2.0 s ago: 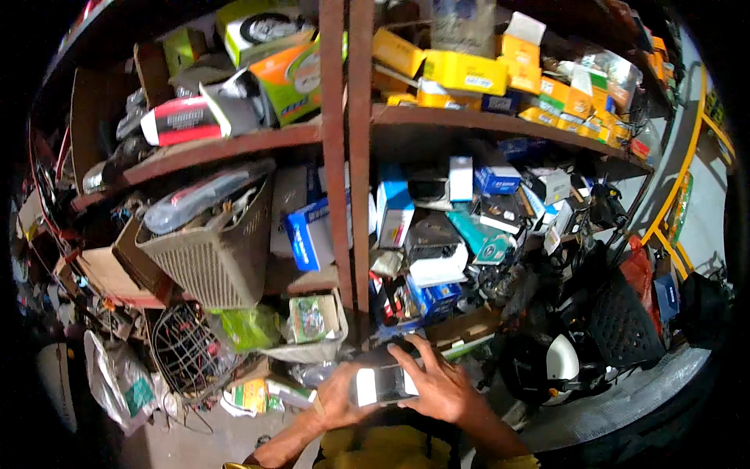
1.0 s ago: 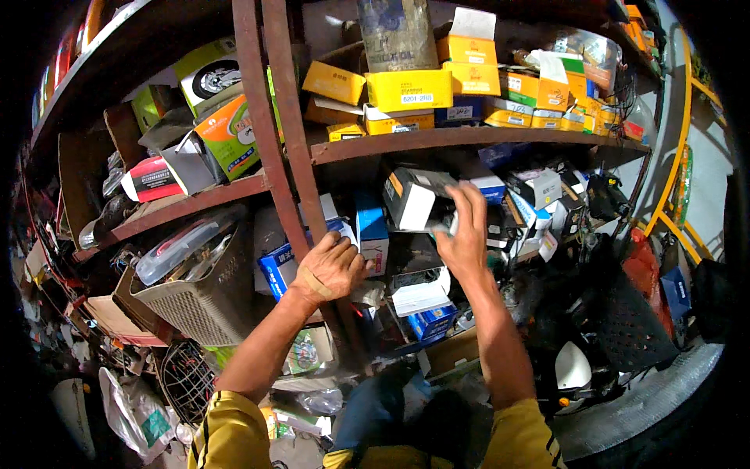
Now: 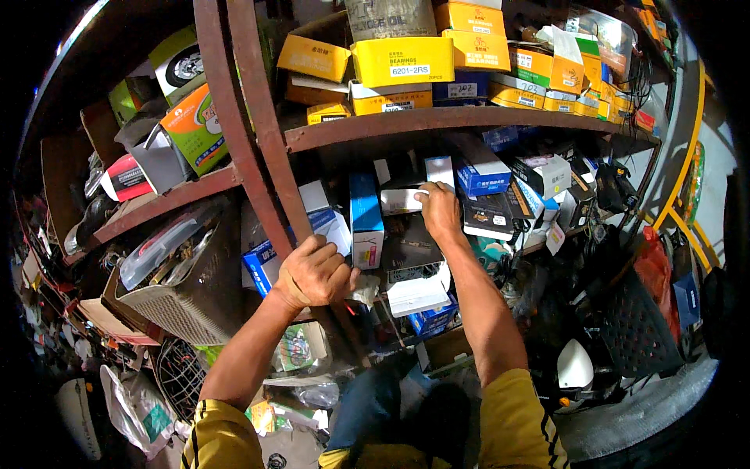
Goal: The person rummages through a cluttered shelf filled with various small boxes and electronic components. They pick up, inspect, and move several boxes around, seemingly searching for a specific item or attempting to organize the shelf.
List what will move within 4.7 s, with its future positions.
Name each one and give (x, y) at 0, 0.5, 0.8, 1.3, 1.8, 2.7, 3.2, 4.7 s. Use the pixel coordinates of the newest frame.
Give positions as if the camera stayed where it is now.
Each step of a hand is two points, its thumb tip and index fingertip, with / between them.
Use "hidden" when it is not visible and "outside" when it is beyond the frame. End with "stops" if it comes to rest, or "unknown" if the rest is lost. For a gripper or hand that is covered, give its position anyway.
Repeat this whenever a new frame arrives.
right hand: (418, 196)/(422, 191) (417, 181)/(426, 176) (417, 181)/(425, 174) (417, 181)/(425, 176) (417, 182)/(425, 176) (417, 182)/(425, 176) (419, 194)/(426, 185) (411, 214)/(422, 191)

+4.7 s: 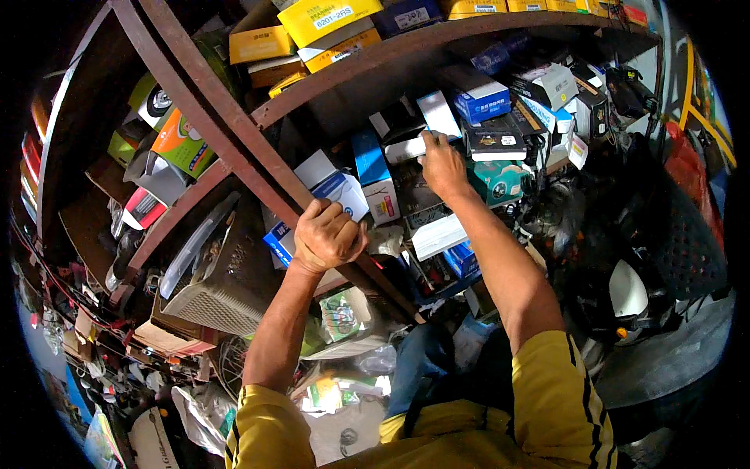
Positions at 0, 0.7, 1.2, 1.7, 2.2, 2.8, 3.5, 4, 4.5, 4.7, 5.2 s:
blue and white charger box: (375, 176) (369, 160) (410, 141) (430, 161) (433, 166) (442, 131) (364, 110) stops
left hand: (360, 221)/(346, 235) (366, 222)/(354, 231) (374, 221)/(360, 231) (374, 222)/(359, 227) (377, 230)/(363, 224) (376, 226)/(366, 220) (371, 230)/(361, 232) stops
right hand: (422, 158)/(427, 132) (367, 180)/(393, 140) (457, 139)/(451, 143) (468, 169)/(457, 171) (476, 169)/(461, 173) (487, 144)/(476, 141) (409, 111)/(419, 103) (427, 139)/(436, 132) stops

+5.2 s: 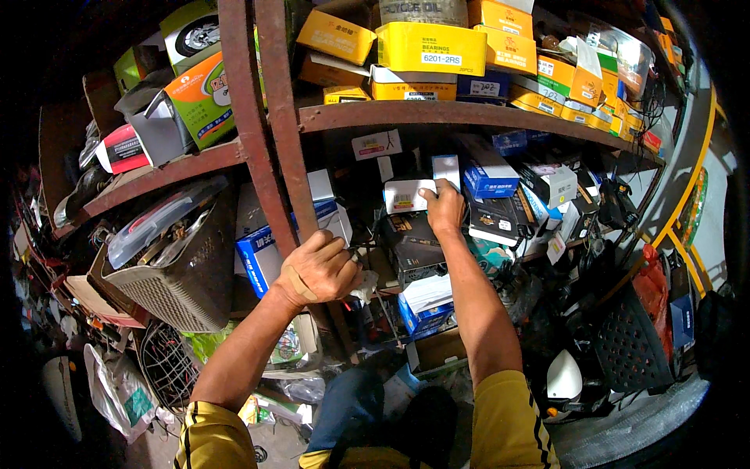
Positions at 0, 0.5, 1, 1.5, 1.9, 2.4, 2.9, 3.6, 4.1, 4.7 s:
blue and white charger box: (445, 169) (445, 169) (445, 169) (445, 169) (445, 169) (445, 169) (445, 169) (441, 170) (467, 170) (469, 252)
right hand: (422, 192)/(434, 189) (422, 192)/(434, 189) (422, 192)/(434, 189) (426, 208)/(433, 202) (428, 231)/(428, 227) (426, 231)/(425, 228) (425, 222)/(431, 218) (431, 174)/(452, 169) (494, 185)/(517, 171) (521, 281)/(503, 269)

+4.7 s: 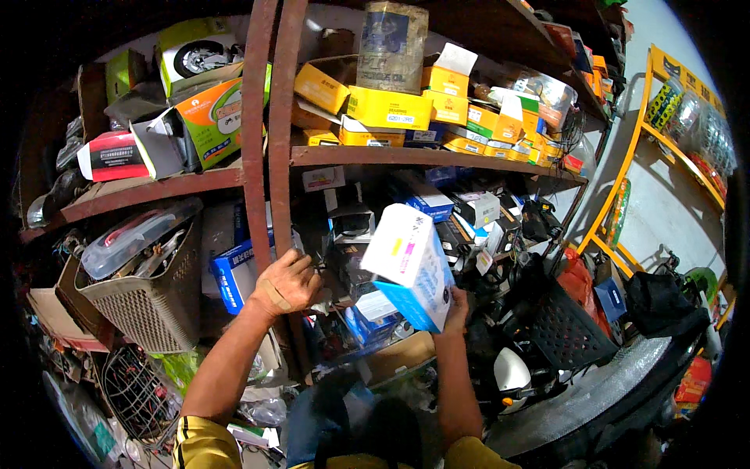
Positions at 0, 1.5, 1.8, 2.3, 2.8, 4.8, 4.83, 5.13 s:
blue and white charger box: (409, 266) (411, 241) (371, 230) (316, 246) stops
black box with large white flap: (362, 272) (362, 272) (362, 272) (362, 272) (374, 276) (369, 283) (369, 283) (375, 280)
left hand: (311, 287)/(308, 283) (314, 285)/(307, 285) (315, 285)/(305, 286) (314, 291)/(307, 287) (310, 290)/(308, 286) (373, 275)/(362, 266) (373, 276)/(362, 267) (383, 276)/(373, 264)
right hand: (455, 289)/(438, 281) (461, 267)/(447, 257) (409, 244)/(421, 233) (381, 311)/(376, 287) (388, 276)/(392, 267) (368, 304)/(382, 278) (369, 304)/(385, 279) (419, 299)/(434, 285)

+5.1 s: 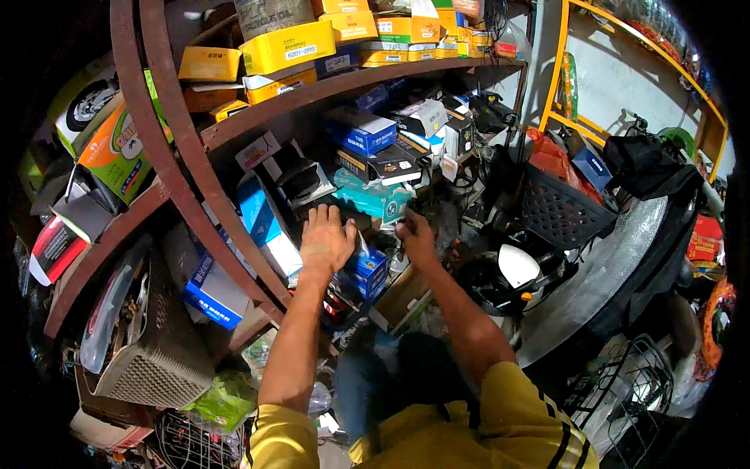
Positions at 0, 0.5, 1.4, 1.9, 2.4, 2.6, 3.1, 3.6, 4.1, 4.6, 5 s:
black box with large white flap: (342, 230) (339, 237) (350, 233) (349, 222) (343, 230) (344, 229) (345, 227) (359, 231) stops
left hand: (348, 222)/(333, 215) (338, 223)/(322, 212) (330, 226)/(318, 222) (334, 227)/(320, 224) (330, 230)/(316, 226) (336, 227)/(319, 226) (330, 225)/(313, 221) (333, 159)/(317, 143) (341, 164)/(322, 149) stops
right hand: (395, 229)/(403, 209) (399, 224)/(404, 202) (370, 228)/(394, 211) (375, 229)/(406, 197) (382, 234)/(397, 207) (400, 268)/(406, 251) (444, 309)/(449, 296) (465, 298)/(467, 287) (501, 240)/(506, 227) (575, 173)/(603, 147) (585, 192)/(602, 167)

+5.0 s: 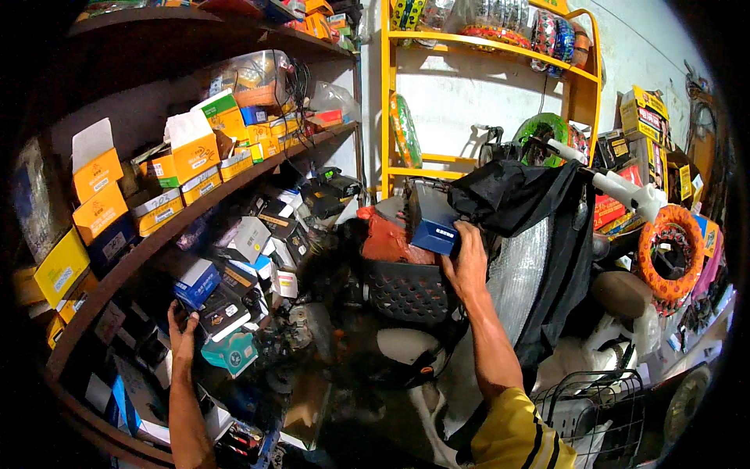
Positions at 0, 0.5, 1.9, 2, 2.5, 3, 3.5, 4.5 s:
dark navy box: (434, 223) (425, 207) (434, 234) stops
royal blue box with white top: (193, 280) (193, 280) (193, 280) (193, 280) (192, 279) (148, 324) (155, 337) (155, 337)
left hand: (192, 314)/(174, 298) (197, 316)/(177, 300) (196, 309)/(174, 299) (191, 305)/(170, 299) (188, 277)/(185, 290) (133, 295)/(120, 284) (153, 310)/(146, 291) (177, 265)/(159, 242)
right hand: (447, 255)/(458, 222) (450, 246)/(471, 220) (489, 213)/(482, 212) (486, 213)/(480, 212) (483, 215)/(479, 212) (480, 217)/(475, 214) (474, 215)/(467, 213) (489, 220)/(486, 217)

